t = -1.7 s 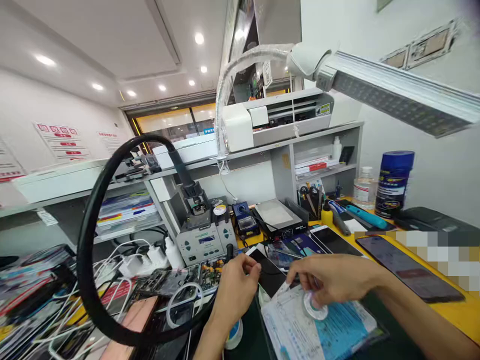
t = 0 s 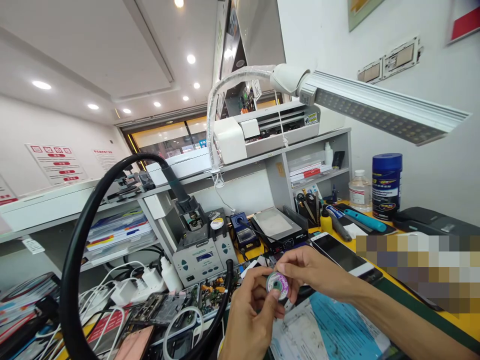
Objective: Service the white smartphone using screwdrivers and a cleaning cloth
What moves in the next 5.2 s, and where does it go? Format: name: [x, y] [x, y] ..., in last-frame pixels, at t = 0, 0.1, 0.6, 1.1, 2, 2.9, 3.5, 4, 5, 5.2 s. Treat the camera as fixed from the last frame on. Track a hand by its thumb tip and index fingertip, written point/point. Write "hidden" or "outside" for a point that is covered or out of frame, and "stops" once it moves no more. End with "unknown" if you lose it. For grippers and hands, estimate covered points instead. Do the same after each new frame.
small white spool with purple label: [277, 286] [278, 285] [278, 290] [281, 297] [277, 290] stops
left hand: [280, 287]/[273, 273] [280, 287]/[271, 273] [280, 290]/[268, 273] [281, 293]/[263, 288] [278, 288]/[271, 279] [279, 285]/[272, 279] [276, 283]/[270, 275] [281, 290]/[278, 279] [283, 289]/[280, 277] [281, 287]/[277, 274]
right hand: [276, 269]/[277, 280] [276, 267]/[271, 276] [282, 271]/[264, 261] [286, 281]/[273, 279] [278, 273]/[277, 277] [274, 268]/[276, 276] [279, 278]/[274, 282] [279, 280]/[283, 287] [278, 282]/[287, 287] [280, 281]/[287, 291]

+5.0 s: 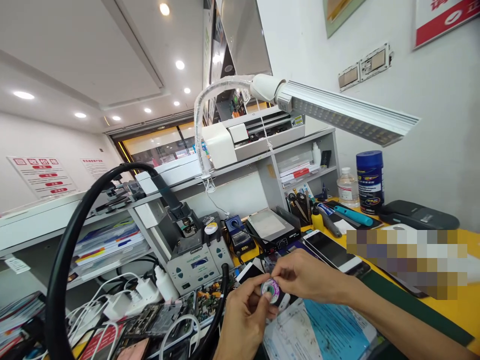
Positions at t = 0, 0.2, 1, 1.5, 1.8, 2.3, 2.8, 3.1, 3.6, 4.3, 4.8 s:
small white spool with purple label: [270, 291] [269, 288] [262, 282] [263, 283] [263, 283] [263, 282] [264, 283] [262, 281] stops
left hand: [274, 289]/[273, 277] [272, 287]/[270, 275] [265, 280]/[261, 268] [266, 284]/[261, 265] [266, 284]/[259, 265] [263, 284]/[260, 265] [264, 285]/[262, 266] [263, 282]/[261, 265] [265, 282]/[262, 267] [262, 279]/[259, 265] [261, 281]/[257, 262]
right hand: [270, 282]/[279, 287] [272, 281]/[279, 291] [262, 267]/[266, 274] [262, 266]/[264, 275] [265, 273]/[268, 279] [268, 278]/[280, 287] [267, 273]/[276, 284] [265, 275]/[276, 287] [264, 271]/[272, 282] [263, 268]/[266, 279] [263, 268]/[269, 282]

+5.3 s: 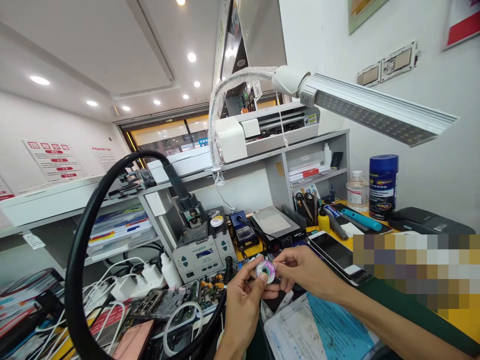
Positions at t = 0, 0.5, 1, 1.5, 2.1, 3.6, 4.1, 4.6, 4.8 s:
left hand: [268, 270]/[264, 258] [269, 270]/[264, 259] [270, 272]/[265, 258] [270, 272]/[265, 259] [258, 277]/[262, 270] [265, 279]/[264, 278] [264, 271]/[265, 272] [267, 274]/[269, 273] [262, 277]/[267, 273]
right hand: [268, 264]/[272, 274] [269, 269]/[271, 278] [269, 265]/[273, 277] [269, 267]/[272, 276] [272, 271]/[264, 270] [272, 270]/[267, 272] [272, 270]/[263, 263] [270, 271]/[264, 265] [272, 270]/[264, 270]

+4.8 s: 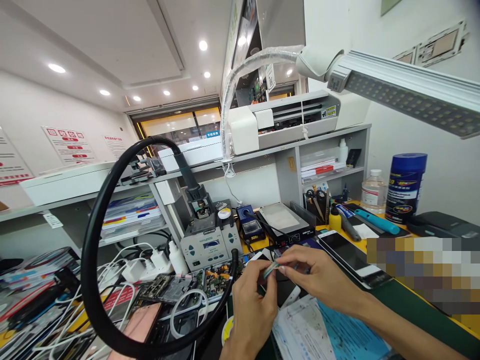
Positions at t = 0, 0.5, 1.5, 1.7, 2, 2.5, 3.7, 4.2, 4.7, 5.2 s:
small white spool with purple label: [270, 270] [271, 274] [273, 290] [272, 288] [271, 288] [271, 287] [270, 288] [269, 288] [269, 288] [264, 285]
left hand: [271, 272]/[275, 268] [270, 275]/[275, 264] [278, 275]/[282, 287] [277, 273]/[282, 283] [278, 275]/[283, 285] [277, 273]/[283, 280] [277, 274]/[279, 288] [278, 275]/[280, 288] [278, 277]/[280, 289] [278, 276]/[277, 287]
right hand: [281, 266]/[273, 265] [280, 266]/[276, 273] [279, 273]/[286, 285] [279, 275]/[285, 286] [278, 275]/[285, 288] [275, 272]/[282, 283] [275, 277]/[281, 287] [275, 275]/[282, 286] [275, 276]/[283, 287] [275, 275]/[288, 287]

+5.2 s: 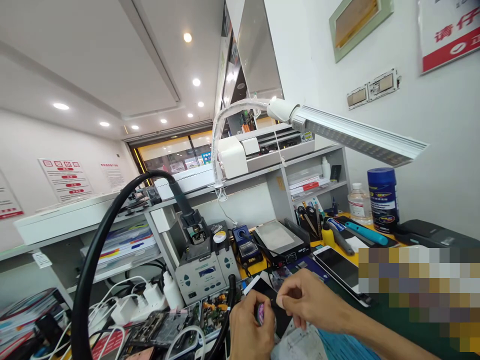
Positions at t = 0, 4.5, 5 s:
small white spool with purple label: [261, 314] hidden outside

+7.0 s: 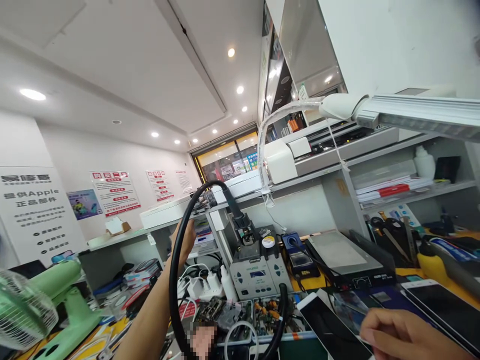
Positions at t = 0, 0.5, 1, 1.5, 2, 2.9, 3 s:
white smartphone: [332, 330] [332, 330] [323, 325] [303, 303] [314, 332] [319, 351] [320, 349]
right hand: [352, 329]/[369, 347] [359, 318]/[375, 340] [323, 326]/[322, 313] [316, 334]/[304, 290] outside/[310, 301] outside/[324, 311] outside/[328, 314]

